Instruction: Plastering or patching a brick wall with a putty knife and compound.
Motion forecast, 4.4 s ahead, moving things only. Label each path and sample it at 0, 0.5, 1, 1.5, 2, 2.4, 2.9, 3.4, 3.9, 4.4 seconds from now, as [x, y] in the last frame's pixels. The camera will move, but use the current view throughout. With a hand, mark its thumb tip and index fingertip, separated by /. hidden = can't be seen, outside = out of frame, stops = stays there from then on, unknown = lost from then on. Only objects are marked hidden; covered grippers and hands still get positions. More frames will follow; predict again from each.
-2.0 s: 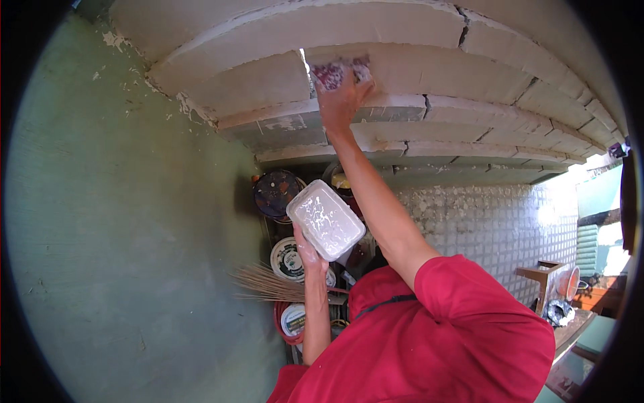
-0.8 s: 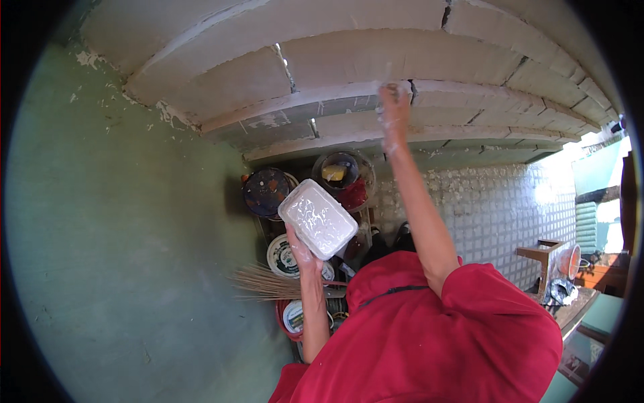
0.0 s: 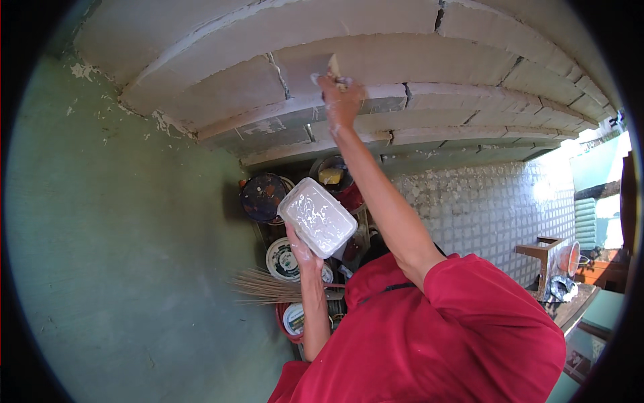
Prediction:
wide red putty scraper: [334, 75] [343, 79] [332, 57] [384, 63] [298, 77] [362, 69] [317, 83] [284, 85] [320, 60] [275, 95]
right hand: [319, 77]/[331, 81] [328, 78]/[333, 85] [310, 57]/[323, 62] [367, 52]/[375, 63] [289, 82]/[298, 89] [342, 69]/[349, 75] [300, 85]/[308, 92] [276, 88]/[284, 94] [299, 59]/[308, 62] [259, 114]/[278, 101]

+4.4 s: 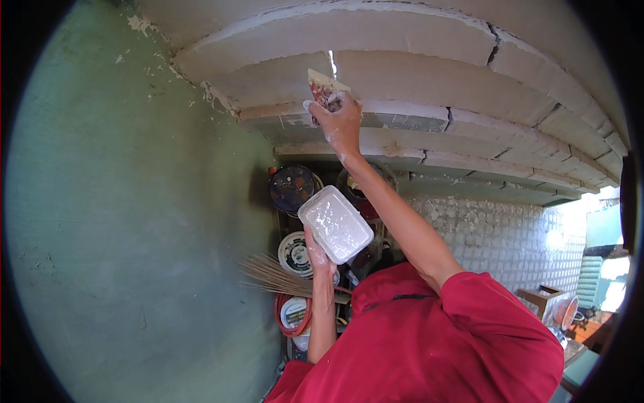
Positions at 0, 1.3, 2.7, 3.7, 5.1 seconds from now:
white rectangular plastic tub of compound: [336, 225] [320, 228] [359, 212] [349, 196] [318, 211]
wide red putty scraper: [327, 93] [309, 89] [359, 212] [361, 185] [298, 76]
left hand: [305, 225]/[321, 212] [290, 230]/[307, 217] [327, 213]/[343, 200] [314, 197]/[331, 185] [288, 218]/[303, 204]
right hand: [308, 108]/[328, 99] [296, 104]/[318, 84] [373, 210]/[371, 200] [372, 183]/[363, 174] [288, 70]/[286, 73]

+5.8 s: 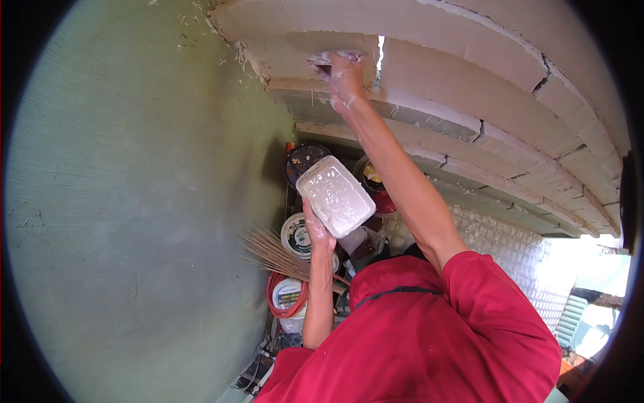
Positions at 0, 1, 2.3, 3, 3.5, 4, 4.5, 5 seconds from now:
wide red putty scraper: [335, 60] [343, 92] [305, 58] [305, 76] [313, 71] [312, 92] [307, 65] [327, 63]
right hand: [330, 54]/[336, 51] [339, 84]/[342, 78] [296, 62]/[298, 59] [297, 76]/[300, 69] [303, 68]/[308, 61] [307, 99]/[321, 86] [299, 65]/[311, 58] [319, 57]/[321, 57]

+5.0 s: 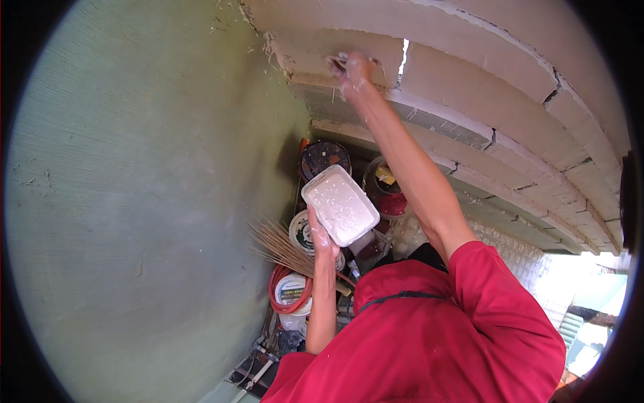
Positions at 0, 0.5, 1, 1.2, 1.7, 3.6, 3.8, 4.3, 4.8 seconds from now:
white rectangular plastic tub of compound: hidden [346, 200] [358, 186] [369, 184] [387, 179] [357, 242] [360, 244] [367, 247] [367, 249]
wide red putty scraper: [349, 62] [353, 83] [349, 108] [382, 137] [387, 176] [314, 43] [291, 36] [300, 38] [308, 40]
right hand: [342, 56]/[344, 56] [338, 72]/[340, 75] [363, 113]/[355, 106] [398, 133]/[388, 129] [396, 173]/[389, 170] [331, 63]/[332, 63] [316, 57]/[319, 57] [316, 63]/[318, 64] [325, 66]/[326, 66]

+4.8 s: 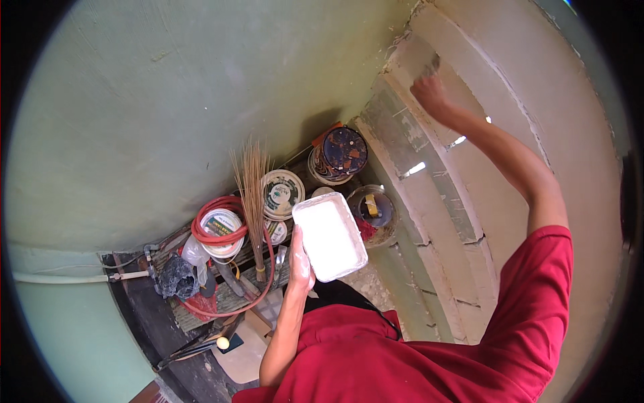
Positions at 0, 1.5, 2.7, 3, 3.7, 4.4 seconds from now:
white rectangular plastic tub of compound: [330, 237] [342, 235] [341, 237] [341, 237] [337, 243] [340, 245]
wide red putty scraper: [428, 66] [457, 109] [443, 92] [422, 61] [446, 90] [408, 57]
left hand: [297, 228]/[313, 219] [310, 217]/[329, 213] [307, 223]/[324, 216] [307, 225]/[323, 217] [303, 236]/[319, 226] [306, 239]/[322, 230]
right hand: [419, 92]/[419, 92] [450, 139]/[450, 139] [431, 114]/[433, 117] [419, 91]/[419, 93] [433, 115]/[432, 115] [407, 89]/[406, 89]

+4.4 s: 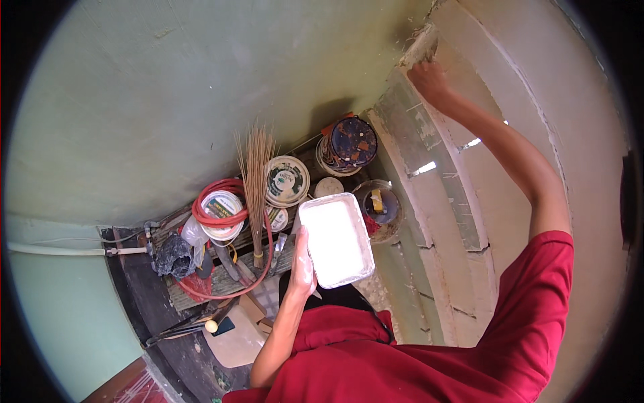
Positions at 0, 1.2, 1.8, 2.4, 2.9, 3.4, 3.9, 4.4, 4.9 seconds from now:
white rectangular plastic tub of compound: [336, 240] [336, 242] [331, 241] [334, 237] [337, 233] [337, 230] [337, 231] [333, 228] [332, 226]
wide red putty scraper: [423, 50] [446, 53] [457, 67] [458, 96] [446, 87] [436, 68] [425, 52] [426, 63] [447, 109]
left hand: [302, 231]/[319, 222] [299, 229]/[318, 220] [295, 228]/[314, 220] [298, 224]/[317, 217] [302, 220]/[322, 212] [304, 218]/[324, 212] [302, 219]/[322, 212] [296, 216]/[316, 207] [297, 212]/[316, 203]
right hand: [420, 83]/[418, 83] [437, 76]/[437, 77] [445, 90]/[447, 92] [442, 108]/[442, 112] [437, 102]/[436, 105] [431, 85]/[429, 86] [422, 82]/[419, 80] [418, 91]/[419, 91] [442, 128]/[439, 126]

